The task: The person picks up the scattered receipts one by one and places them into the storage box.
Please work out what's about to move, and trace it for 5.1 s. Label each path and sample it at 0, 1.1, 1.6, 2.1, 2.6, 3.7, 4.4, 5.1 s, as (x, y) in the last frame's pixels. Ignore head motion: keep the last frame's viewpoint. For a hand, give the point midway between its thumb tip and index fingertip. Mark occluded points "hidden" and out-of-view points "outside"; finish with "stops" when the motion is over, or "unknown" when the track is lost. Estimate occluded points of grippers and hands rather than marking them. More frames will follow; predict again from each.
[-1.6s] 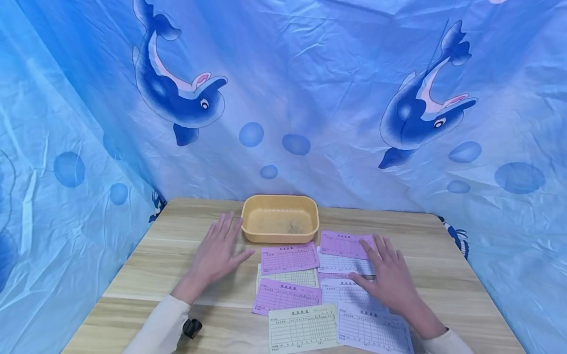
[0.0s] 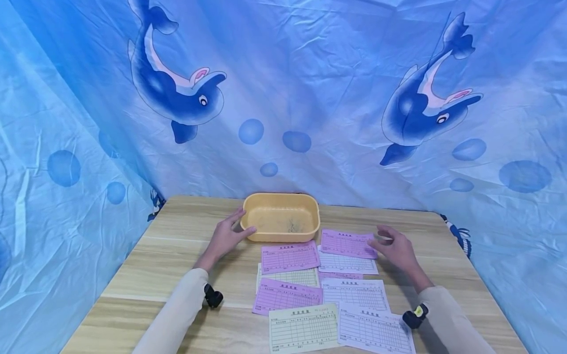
pink paper receipt: (348, 244) (349, 244) (350, 241) (354, 235) (355, 226) (330, 204) (297, 203) (278, 210)
right hand: (371, 236) (370, 246) (372, 243) (378, 238) (380, 225) (351, 203) (319, 202) (297, 207)

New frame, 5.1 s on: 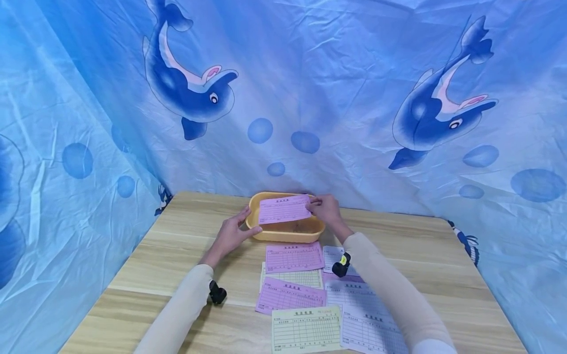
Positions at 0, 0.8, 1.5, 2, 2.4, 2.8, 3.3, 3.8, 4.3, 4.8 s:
pink paper receipt: (284, 209) (278, 218) (279, 223) stops
white paper receipt: (332, 259) (332, 259) (332, 259) (332, 259) (332, 259) (332, 259) (332, 259) (357, 267) stops
right hand: (303, 207) (294, 212) (302, 207) (326, 203) (350, 213) (369, 231) (372, 247) (372, 252) stops

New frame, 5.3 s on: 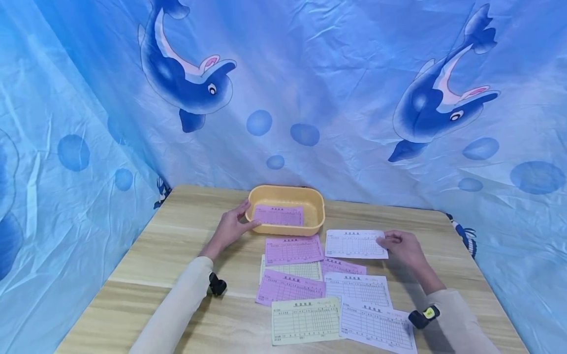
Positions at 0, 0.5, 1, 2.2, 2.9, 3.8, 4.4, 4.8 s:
white paper receipt: (356, 244) (361, 227) (357, 218) (308, 204) (284, 203) (277, 213) stops
right hand: (377, 240) (382, 227) (379, 217) (329, 201) (302, 197) (291, 204) (303, 200) (323, 203)

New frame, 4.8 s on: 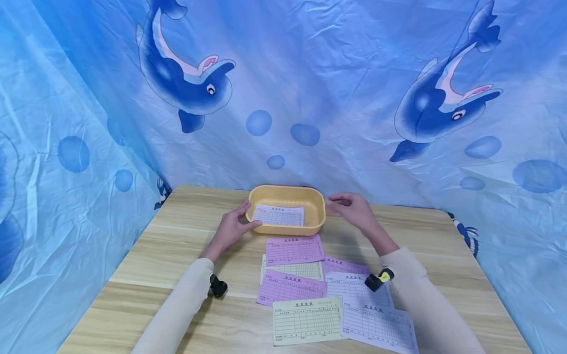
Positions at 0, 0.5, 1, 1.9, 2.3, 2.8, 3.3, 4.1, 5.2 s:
white paper receipt: (378, 325) (378, 325) (378, 325) (378, 325) (378, 325) (381, 323) (379, 323) (384, 318) (366, 269)
right hand: (323, 202) (351, 223) (381, 251) (396, 294) (405, 308) (405, 315) (403, 321) (407, 313) (390, 267)

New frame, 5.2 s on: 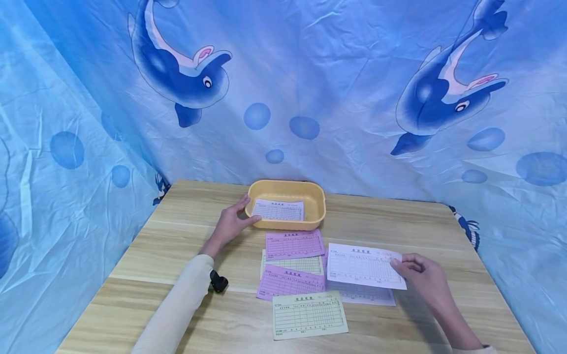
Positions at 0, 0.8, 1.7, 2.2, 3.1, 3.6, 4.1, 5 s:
white paper receipt: (366, 266) (345, 239) (317, 206) (302, 195) (279, 202) (277, 209) stops
right hand: (391, 262) (370, 234) (340, 203) (323, 191) (295, 195) (291, 200) (298, 198) (322, 222)

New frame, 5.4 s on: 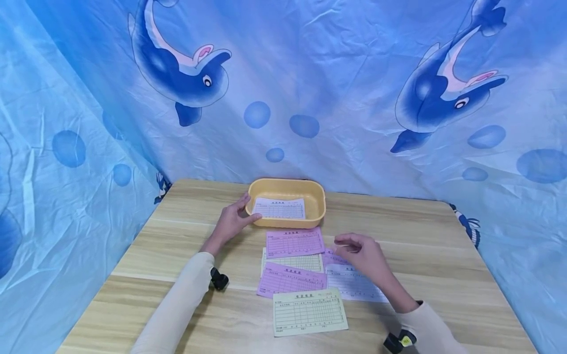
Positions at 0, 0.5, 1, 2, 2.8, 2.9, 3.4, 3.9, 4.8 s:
pale green paper receipt: (309, 313) (309, 313) (309, 313) (309, 313) (309, 299) (308, 298) (309, 280) (308, 263) (306, 230)
right hand: (330, 247) (330, 272) (330, 290) (329, 301) (331, 297) (331, 295) (332, 280) (330, 262) (329, 227)

